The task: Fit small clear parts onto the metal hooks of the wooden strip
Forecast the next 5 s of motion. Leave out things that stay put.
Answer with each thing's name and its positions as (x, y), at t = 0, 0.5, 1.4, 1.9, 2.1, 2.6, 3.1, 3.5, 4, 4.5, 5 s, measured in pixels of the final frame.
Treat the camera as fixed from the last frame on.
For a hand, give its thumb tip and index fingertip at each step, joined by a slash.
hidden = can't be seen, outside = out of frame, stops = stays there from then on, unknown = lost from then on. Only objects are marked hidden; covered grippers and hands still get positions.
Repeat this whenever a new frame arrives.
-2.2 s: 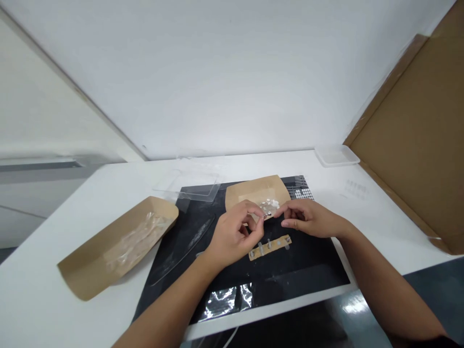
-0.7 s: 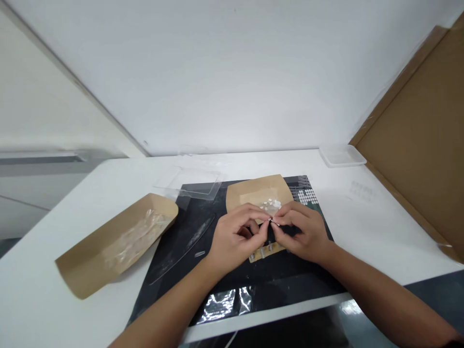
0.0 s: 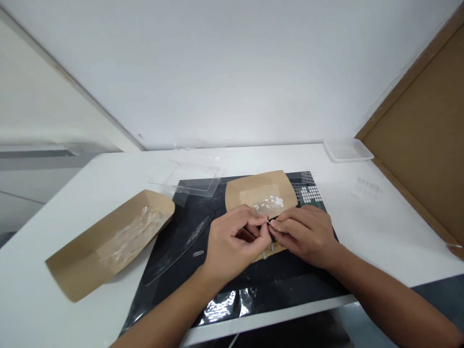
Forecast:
small clear nail tip: (270, 223) (269, 226) (270, 226) (275, 222) (275, 221) (274, 222) (273, 220) (271, 220) (273, 224) (274, 217) (280, 202)
left hand: (267, 224)/(270, 227) (266, 223)/(267, 230) (265, 224)/(265, 238) (268, 225)/(273, 223) (268, 225)/(272, 222) (267, 223)/(270, 222) (264, 223)/(267, 224) (266, 225)/(268, 228) (267, 229)/(267, 230) (248, 206)/(250, 206) (240, 200)/(246, 199)
right hand: (274, 227)/(277, 231) (274, 226)/(277, 232) (270, 231)/(272, 231) (272, 228)/(277, 229) (272, 229)/(277, 228) (272, 229)/(277, 230) (272, 227)/(275, 228) (274, 219)/(265, 218) (276, 220)/(265, 222) (278, 217)/(267, 218) (283, 205)/(280, 205)

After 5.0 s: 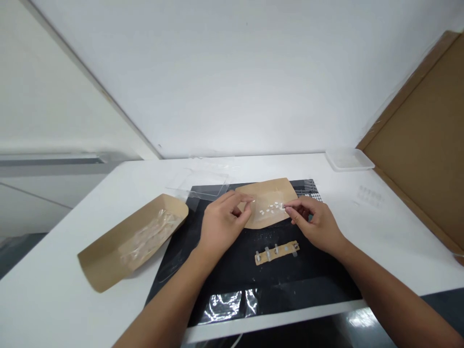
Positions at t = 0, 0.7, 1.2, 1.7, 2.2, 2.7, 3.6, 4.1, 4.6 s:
small clear nail tip: (285, 207) (286, 206) (280, 222) (281, 241) (283, 241) stops
left hand: (248, 204)/(253, 203) (255, 203)/(252, 195) (276, 229)/(283, 217) (278, 242)/(288, 238) (281, 245)/(288, 242) stops
right hand: (287, 209)/(284, 209) (288, 208)/(283, 207) (280, 223)/(273, 219) (281, 245)/(276, 239) (289, 254)/(285, 241) (297, 268)/(289, 246) (295, 257)/(290, 247) (294, 239)/(286, 238) (303, 243)/(290, 236)

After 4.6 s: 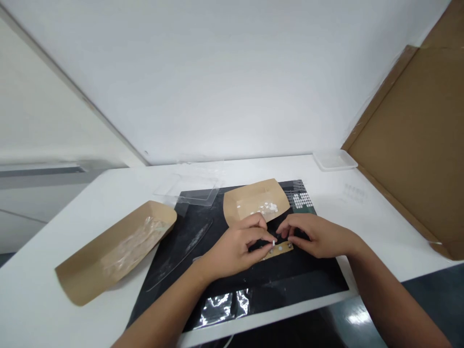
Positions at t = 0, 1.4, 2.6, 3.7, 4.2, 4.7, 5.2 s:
wooden strip with metal hooks: (273, 252) (279, 246) (280, 243) (278, 249) (278, 253) (269, 263) (264, 264)
left hand: (272, 245)/(278, 244) (277, 245)/(283, 247) (277, 245)/(283, 247) (278, 254)/(280, 243) (283, 263)/(275, 244) (285, 260)/(290, 250) (288, 267)/(287, 263)
right hand: (292, 242)/(279, 235) (287, 252)/(283, 229) (289, 251)/(283, 230) (296, 232)/(286, 224) (286, 235)/(287, 233) (295, 263)/(298, 265) (288, 268)/(288, 256)

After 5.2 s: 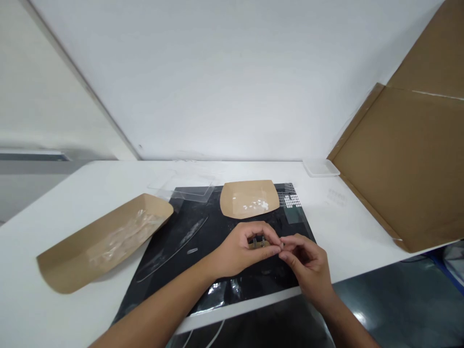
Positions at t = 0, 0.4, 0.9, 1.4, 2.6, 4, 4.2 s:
left hand: (280, 249)/(279, 247) (278, 241)/(271, 236) (276, 238)/(268, 235) (267, 230)/(267, 229) (267, 234)/(271, 235) (268, 238)/(269, 232) (267, 247)/(271, 240)
right hand: (279, 253)/(279, 242) (276, 248)/(274, 233) (274, 245)/(274, 232) (274, 251)/(275, 235) (272, 247)/(270, 234) (273, 250)/(273, 241) (273, 247)/(273, 244)

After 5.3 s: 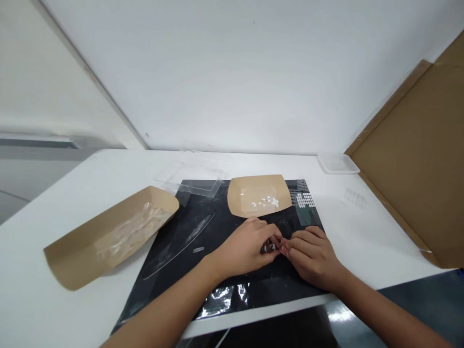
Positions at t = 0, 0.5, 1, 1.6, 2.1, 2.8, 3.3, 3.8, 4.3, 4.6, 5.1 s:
left hand: (276, 252)/(282, 245) (278, 251)/(280, 246) (277, 252)/(277, 249) (277, 252)/(277, 248) (277, 253)/(276, 248) (276, 256)/(277, 247) (272, 224)/(275, 222) (250, 205)/(268, 192) (205, 199)/(213, 172) (167, 259)/(173, 240) (199, 251)/(199, 252)
right hand: (286, 248)/(291, 259) (286, 246)/(289, 257) (287, 246)/(287, 255) (285, 247)/(287, 251) (283, 248)/(286, 250) (289, 242)/(293, 243) (305, 225)/(298, 227) (325, 217)/(335, 192) (319, 219)/(322, 198) (315, 223)/(315, 205) (315, 223)/(314, 209)

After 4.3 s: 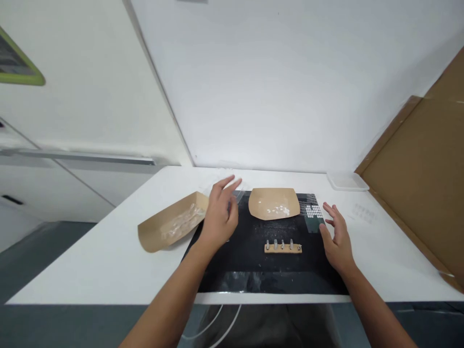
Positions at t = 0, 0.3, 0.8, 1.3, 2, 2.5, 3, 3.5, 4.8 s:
wooden strip with metal hooks: (283, 248) (283, 248) (283, 248) (283, 248) (283, 248) (288, 243) (290, 236) (290, 236) (293, 243)
small clear nail tip: (225, 240) (225, 240) hidden hidden (295, 228) (299, 232) hidden hidden hidden
left hand: (236, 198)/(242, 180) (209, 237)/(212, 227) (226, 240)/(225, 243) (294, 214)/(294, 214) (296, 226)/(297, 221) (300, 239)/(302, 226) (296, 272)/(307, 218) (277, 210)/(276, 202) (300, 247)/(307, 244)
right hand: (322, 224)/(325, 206) (318, 227)/(319, 211) (319, 227)/(317, 215) (307, 226)/(305, 220) (297, 221)/(298, 224) (302, 228)/(306, 229) (309, 236)/(314, 235) (310, 237)/(314, 236) (300, 231)/(298, 228)

